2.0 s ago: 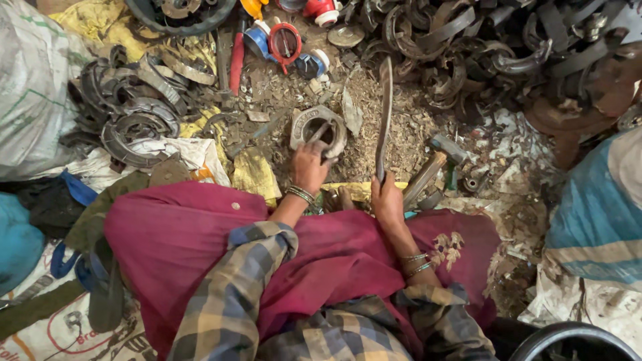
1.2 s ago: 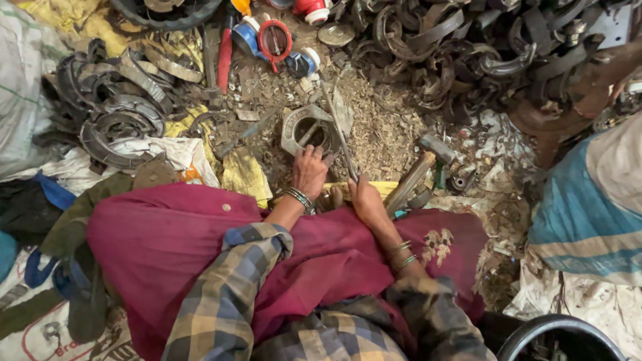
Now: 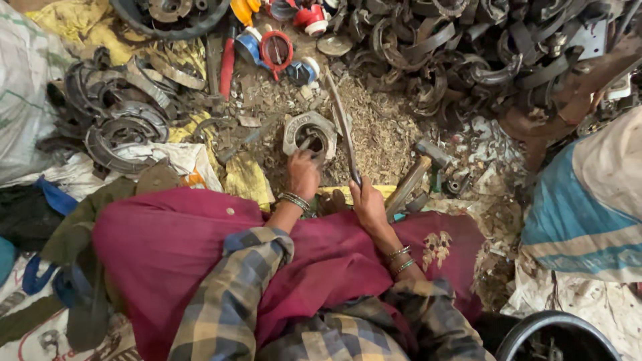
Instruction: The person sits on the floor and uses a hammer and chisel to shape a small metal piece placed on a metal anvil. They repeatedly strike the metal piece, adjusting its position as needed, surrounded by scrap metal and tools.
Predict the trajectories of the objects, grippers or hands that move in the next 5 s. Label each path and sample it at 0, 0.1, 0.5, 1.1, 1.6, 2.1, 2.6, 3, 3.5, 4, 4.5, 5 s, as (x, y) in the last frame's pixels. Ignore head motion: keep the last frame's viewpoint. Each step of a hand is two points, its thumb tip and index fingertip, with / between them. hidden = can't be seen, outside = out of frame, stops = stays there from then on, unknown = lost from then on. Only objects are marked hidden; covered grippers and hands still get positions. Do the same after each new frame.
long curved metal blade: (343, 124) (345, 128) (351, 125) (337, 135) (338, 128) (517, 139) (451, 100) (349, 138) (343, 135) (342, 136) (365, 123) (469, 124)
curved metal brake shoe: (320, 143) (317, 144) (319, 145) (323, 149) (327, 145) (325, 146) (324, 148) (324, 152) (322, 150) (325, 151) (332, 150) (332, 151)
left hand: (317, 169)/(320, 162) (319, 159)/(320, 151) (308, 144)/(311, 144) (317, 149)/(314, 145) (319, 142)/(320, 151) (311, 146)/(315, 146) (314, 145)/(317, 149) (314, 145)/(316, 149) (316, 145)/(318, 150) (319, 147)/(320, 155) stops
right hand: (352, 186)/(359, 188) (353, 185)/(359, 186) (353, 183)/(358, 182) (347, 187)/(357, 188) (349, 186)/(358, 186) (391, 190)/(392, 185) (398, 175)/(395, 174) (365, 185)/(370, 183) (355, 186)/(365, 184) (356, 184)/(365, 183) (371, 182)/(376, 179) (389, 176)/(384, 175)

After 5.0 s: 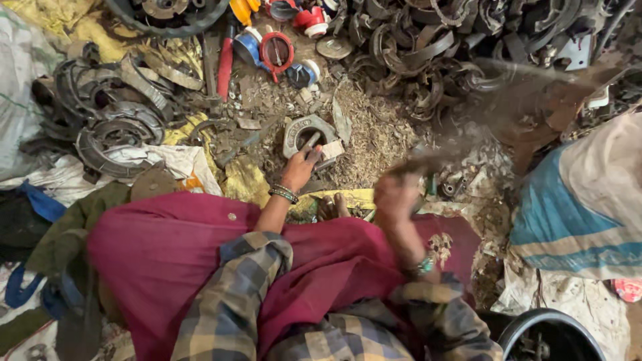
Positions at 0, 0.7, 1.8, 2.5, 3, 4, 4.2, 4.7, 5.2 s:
long curved metal blade: (466, 125) (348, 135) (345, 130) (348, 134) (368, 121) (527, 157) (340, 141) (344, 137) (471, 131)
curved metal brake shoe: (329, 150) (323, 145) (311, 154) (314, 147) (316, 148) (320, 153) stops
left hand: (319, 150)/(317, 155) (315, 144)/(316, 153) (296, 146)/(293, 141) (310, 159)/(300, 142) (311, 162)/(301, 152) (314, 164)/(305, 154) (309, 160)/(306, 153) (312, 161)/(307, 149) (313, 162)/(308, 155)
right hand: (389, 176)/(383, 175) (359, 182)/(361, 182) (350, 184)/(355, 189) (349, 186)/(358, 181) (365, 188)/(368, 184) (402, 172)/(401, 169) (362, 185)/(366, 185) (366, 182)/(368, 180) (386, 178)/(382, 176)

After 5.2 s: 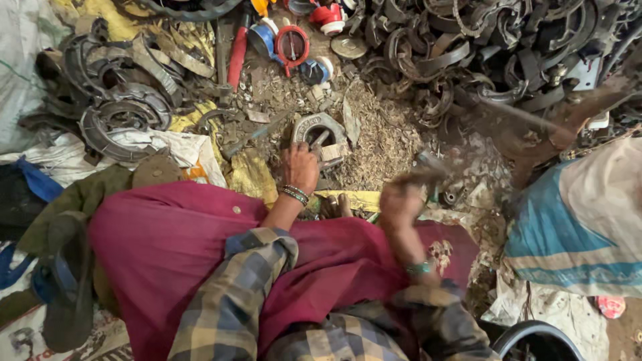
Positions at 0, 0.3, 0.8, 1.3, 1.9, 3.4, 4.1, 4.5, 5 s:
long curved metal blade: (481, 145) (416, 90) (390, 125) (346, 141) (373, 132) (399, 126) (347, 135) (415, 128) (449, 124)
right hand: (393, 184)/(389, 181) (395, 175)/(398, 174) (383, 183)/(386, 184) (359, 191)/(367, 187) (371, 184)/(375, 183) (370, 187)/(375, 186) (359, 181)/(368, 178) (376, 183)/(379, 181) (385, 181)/(383, 185)

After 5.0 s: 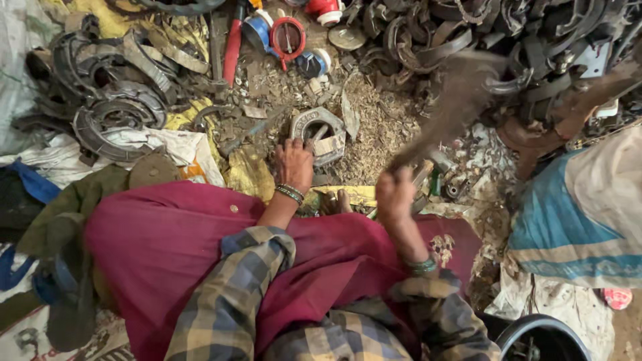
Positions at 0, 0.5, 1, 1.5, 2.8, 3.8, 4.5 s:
long curved metal blade: (446, 115) (486, 120) (520, 112) (488, 110) (353, 130) (340, 125) (422, 112)
right hand: (382, 175)/(381, 179) (390, 172)/(386, 175) (407, 173)/(397, 174) (393, 176)/(388, 176) (354, 180)/(363, 176) (351, 175)/(359, 175) (375, 170)/(380, 164)

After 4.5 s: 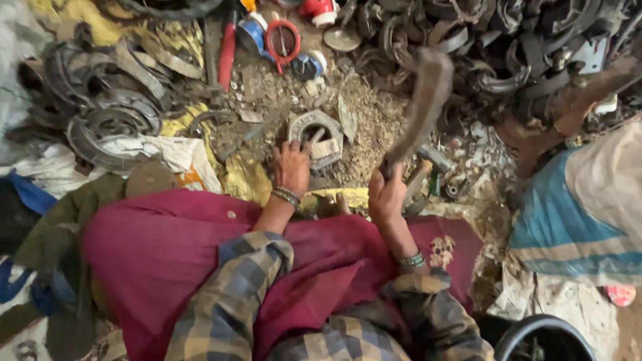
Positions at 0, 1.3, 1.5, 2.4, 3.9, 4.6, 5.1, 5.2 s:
long curved metal blade: (421, 115) (375, 123) (346, 135) (333, 136) (383, 162) (345, 133) (353, 123) (371, 145)
right hand: (375, 174)/(380, 168) (362, 187)/(365, 186) (351, 184)/(358, 186) (347, 185)/(348, 190) (362, 188)/(367, 184) (354, 187)/(362, 187) (357, 184)/(364, 181) (358, 183)/(364, 182)

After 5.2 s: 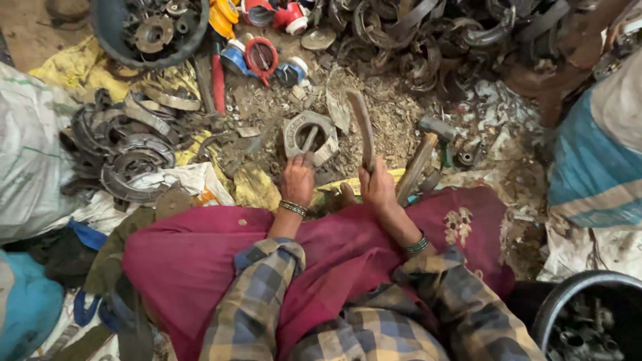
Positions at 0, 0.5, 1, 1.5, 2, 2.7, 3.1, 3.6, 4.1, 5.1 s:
long curved metal blade: (364, 128) (345, 117) (349, 117) (344, 119) (357, 120) (339, 122) (336, 120) (323, 131) (338, 134) (390, 111)
curved metal brake shoe: (325, 150) (326, 150) (323, 143) (323, 142) (324, 143) (328, 147) (318, 146) (313, 144) (320, 145) (325, 150)
left hand: (306, 167)/(307, 151) (319, 169)/(311, 157) (314, 167)/(320, 156) (323, 166)/(322, 164) (323, 169)/(325, 164) (321, 162)/(319, 155) (305, 156)/(300, 148) (311, 157)/(301, 139) (309, 163)/(306, 143) (308, 164)/(309, 148)
right hand: (360, 169)/(367, 166) (357, 170)/(365, 170) (357, 171)/(363, 170) (354, 172)/(360, 168) (358, 170)/(363, 166) (354, 170)/(359, 166) (352, 170)/(359, 168) (346, 176)/(356, 174) (355, 174)/(363, 172) (371, 160)/(373, 158)

